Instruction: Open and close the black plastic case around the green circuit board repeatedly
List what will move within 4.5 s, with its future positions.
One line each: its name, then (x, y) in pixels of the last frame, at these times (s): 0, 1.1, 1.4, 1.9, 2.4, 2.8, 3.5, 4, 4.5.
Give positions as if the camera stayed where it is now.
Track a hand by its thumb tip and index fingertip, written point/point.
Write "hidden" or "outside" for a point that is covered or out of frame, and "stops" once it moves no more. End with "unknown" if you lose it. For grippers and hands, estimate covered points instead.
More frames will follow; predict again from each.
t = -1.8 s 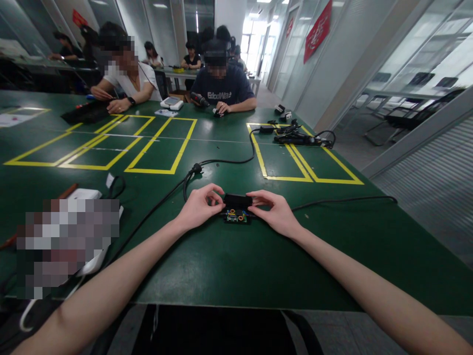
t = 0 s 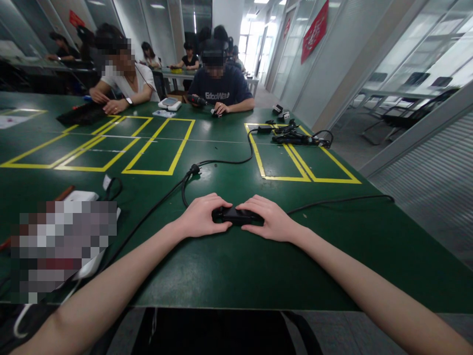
black plastic case lid: (236, 213) (239, 220) (239, 221) (238, 223) (235, 215) (239, 218) (238, 213) (239, 215) (259, 193)
black plastic case base: (236, 221) (239, 226) (239, 227) (238, 229) (238, 222) (239, 225) (239, 220) (240, 222) (257, 199)
left hand: (228, 224)/(231, 210) (236, 229)/(229, 224) (237, 231)/(230, 223) (239, 233)/(234, 223) (238, 225)/(230, 225) (239, 230)/(228, 220) (236, 219)/(233, 214) (237, 222)/(238, 211) (233, 213)/(243, 193)
right hand: (242, 228)/(235, 213) (240, 231)/(237, 219) (240, 231)/(237, 219) (240, 231)/(238, 220) (246, 221)/(234, 209) (245, 228)/(233, 212) (244, 227)/(229, 212) (243, 229)/(232, 211) (261, 203)/(250, 183)

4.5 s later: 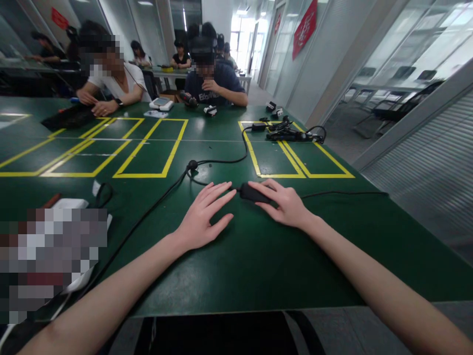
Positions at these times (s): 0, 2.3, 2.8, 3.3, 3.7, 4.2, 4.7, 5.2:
black plastic case lid: (254, 192) hidden hidden hidden hidden (229, 204) (232, 201) (233, 201)
black plastic case base: (253, 198) hidden (326, 175) (288, 187) (254, 199) (240, 238) (240, 237) (242, 235)
green circuit board with black cable: hidden hidden (339, 169) (297, 182) (260, 194) (239, 222) (238, 220) (234, 217)
left hand: (229, 214)/(238, 193) (235, 225)/(235, 228) (235, 225)/(235, 228) (235, 225)/(236, 228) (233, 222)/(237, 216) (234, 236)/(238, 210) (229, 222)/(233, 201) (222, 214)/(224, 215)

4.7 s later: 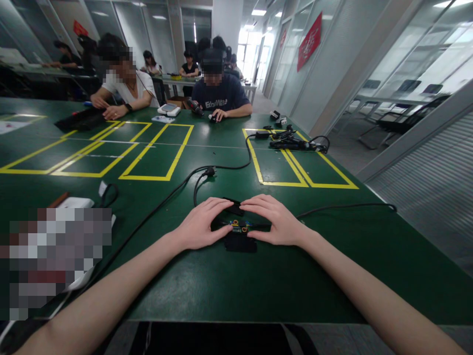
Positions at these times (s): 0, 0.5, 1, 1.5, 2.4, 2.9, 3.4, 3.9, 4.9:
black plastic case base: (241, 244) (243, 242) (235, 233) (236, 233) (236, 232) (234, 235) (235, 234) (232, 228) (231, 227)
green circuit board with black cable: (239, 227) (236, 223) (234, 218) (234, 218) (234, 213) (235, 230) (236, 230) (233, 224) (232, 223)
left hand: (230, 228)/(235, 206) (223, 220)/(225, 220) (223, 216)/(224, 219) (222, 216)/(223, 217) (217, 213)/(217, 216) (214, 225)/(213, 229) (215, 228)/(213, 231) (213, 224)/(212, 227) (213, 222)/(214, 225)
right hand: (245, 233)/(237, 210) (249, 233)/(234, 212) (240, 228)/(233, 211) (241, 226)/(232, 209) (253, 213)/(251, 215) (253, 230)/(256, 233) (252, 228)/(252, 231) (248, 225)/(245, 225) (246, 231)/(245, 224)

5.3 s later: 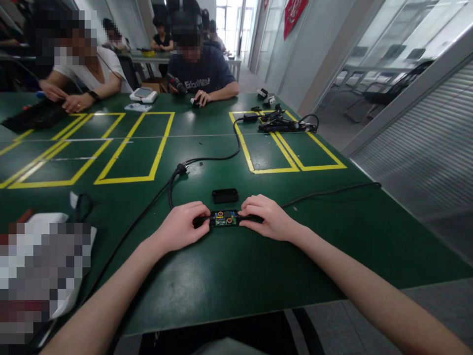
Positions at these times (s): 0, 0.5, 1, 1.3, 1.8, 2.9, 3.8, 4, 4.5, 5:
black plastic case lid: (225, 196) (225, 196) (225, 196) (225, 202) (224, 202) (225, 203) (226, 205) (225, 207) (226, 214) (226, 216)
left hand: (206, 220)/(207, 224) (206, 221)/(206, 224) (215, 222)/(216, 197) (217, 229)/(221, 210) (217, 229)/(217, 216) (217, 227)/(217, 215) (217, 228)/(216, 218) (215, 227)/(212, 217) (216, 226)/(215, 218) (216, 226)/(221, 220)
right hand: (239, 224)/(242, 220) (240, 224)/(242, 222) (239, 211)/(230, 196) (241, 208)/(232, 209) (238, 213)/(233, 213) (238, 209)/(230, 198) (240, 208)/(233, 204) (241, 210)/(235, 209) (240, 220)/(231, 219) (239, 226)/(231, 225)

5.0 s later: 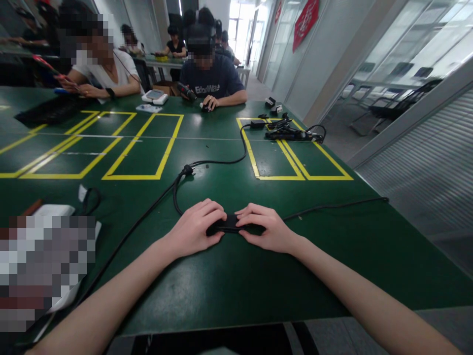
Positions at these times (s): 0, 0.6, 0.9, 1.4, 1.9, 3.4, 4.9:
black plastic case lid: (230, 220) (231, 222) (234, 226) (235, 227) (235, 230) (342, 151) (329, 174)
black plastic case base: (230, 229) (231, 229) (234, 232) (235, 233) (235, 237) (337, 156) (328, 180)
left hand: (219, 229)/(224, 223) (224, 229)/(223, 223) (229, 234)/(223, 230) (232, 235)/(229, 225) (232, 240)/(229, 231) (228, 235)/(234, 226) (225, 236)/(230, 228)
right hand: (242, 231)/(235, 229) (236, 231)/(230, 219) (234, 237)/(235, 226) (234, 236)/(234, 224) (236, 240)/(234, 228) (336, 157)/(352, 159) (333, 176)/(338, 175)

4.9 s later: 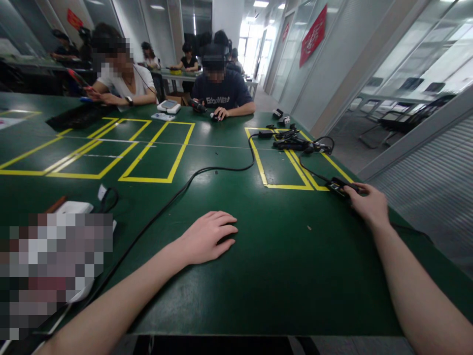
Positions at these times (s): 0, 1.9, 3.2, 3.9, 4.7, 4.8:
black plastic case lid: (339, 185) hidden (232, 210) (230, 208) stops
black plastic case base: (338, 191) hidden (238, 253) (238, 250) (235, 243) (232, 238)
green circuit board with black cable: hidden hidden (240, 229) (236, 228) (232, 222) (230, 221)
left hand: (233, 241)/(237, 235) (233, 242)/(238, 235) (231, 234)/(239, 216) (224, 233)/(233, 222) (218, 223)/(220, 221) (217, 221)/(219, 219)

